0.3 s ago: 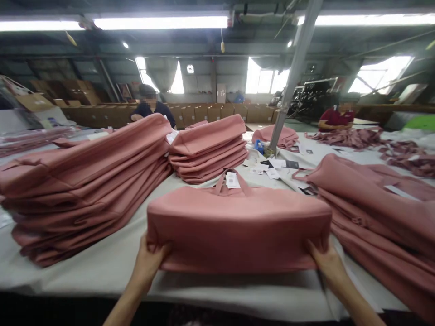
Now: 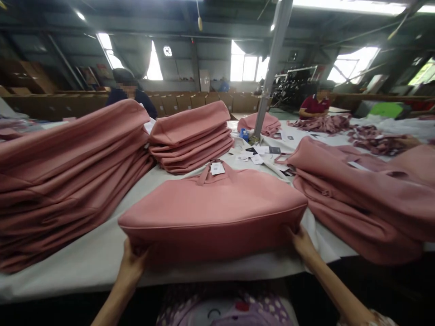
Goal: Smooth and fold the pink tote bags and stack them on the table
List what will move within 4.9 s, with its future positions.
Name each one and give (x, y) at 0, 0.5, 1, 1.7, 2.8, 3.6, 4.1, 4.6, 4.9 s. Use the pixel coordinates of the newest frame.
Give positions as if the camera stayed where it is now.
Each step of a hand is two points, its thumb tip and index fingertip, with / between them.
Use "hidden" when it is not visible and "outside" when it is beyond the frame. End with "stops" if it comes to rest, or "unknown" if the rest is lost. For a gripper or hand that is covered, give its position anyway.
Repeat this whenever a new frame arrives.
pink tote bag with tags: (216, 213) (215, 211) (216, 209) (209, 201) (210, 206) (209, 206) (211, 203) (219, 202) (219, 202)
left hand: (158, 239)/(142, 234) (159, 242)/(142, 231) (209, 290)/(229, 287) (217, 247)/(224, 229) (160, 233)/(165, 238) (183, 227)/(208, 207) (184, 228)/(210, 211) (156, 230)/(174, 219) (154, 237)/(171, 226)
right hand: (283, 221)/(285, 216) (281, 224)/(284, 221) (261, 296)/(250, 284) (243, 237)/(235, 224) (285, 217)/(270, 208) (330, 257)/(311, 244) (304, 235)/(305, 215) (279, 211)/(261, 203) (279, 220)/(262, 212)

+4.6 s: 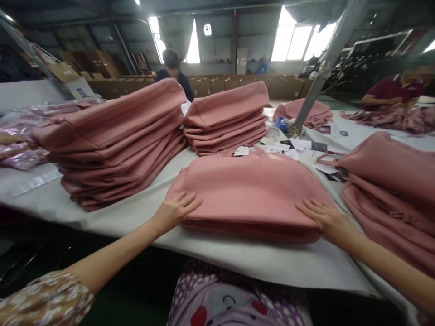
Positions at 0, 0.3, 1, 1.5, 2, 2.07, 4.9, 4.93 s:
left hand: (184, 207)/(200, 202) (181, 213)/(197, 207) (190, 221)/(196, 202) (214, 215)/(215, 197) (211, 213)/(214, 198) (210, 211)/(213, 197) unknown
right hand: (318, 220)/(295, 206) (315, 231)/(296, 217) (316, 235)/(292, 215) (299, 223)/(293, 207) (291, 203)/(295, 190) (295, 202)/(300, 190) unknown

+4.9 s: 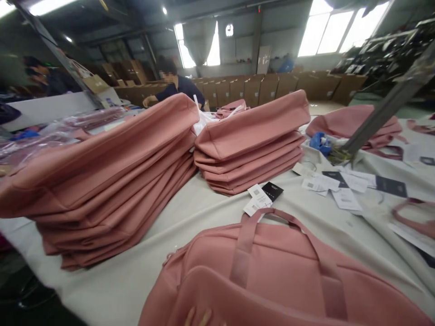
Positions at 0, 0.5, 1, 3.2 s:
pink tote bag with tags: hidden hidden (272, 279) (244, 290)

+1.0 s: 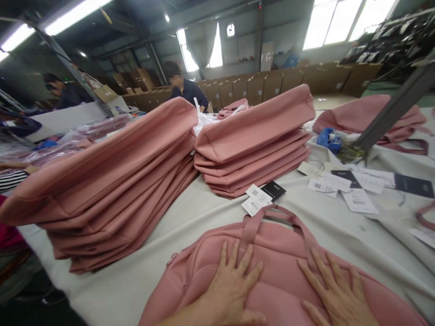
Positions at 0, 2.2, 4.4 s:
pink tote bag with tags: (275, 290) (246, 300) (272, 279)
left hand: outside/(264, 263) outside (235, 232)/(238, 226)
right hand: (307, 294)/(300, 262) (283, 204)/(288, 211) (380, 319)/(364, 285)

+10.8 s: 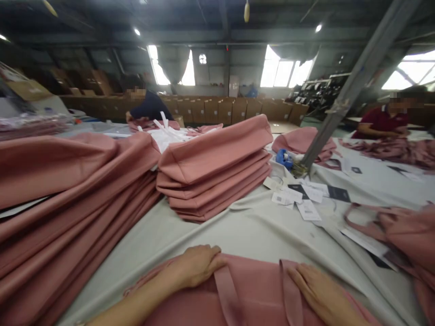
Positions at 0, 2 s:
pink tote bag with tags: (251, 303) outside
left hand: (227, 262)/(219, 263) (130, 305)/(135, 280)
right hand: (290, 278)/(290, 282) (233, 295)/(232, 261)

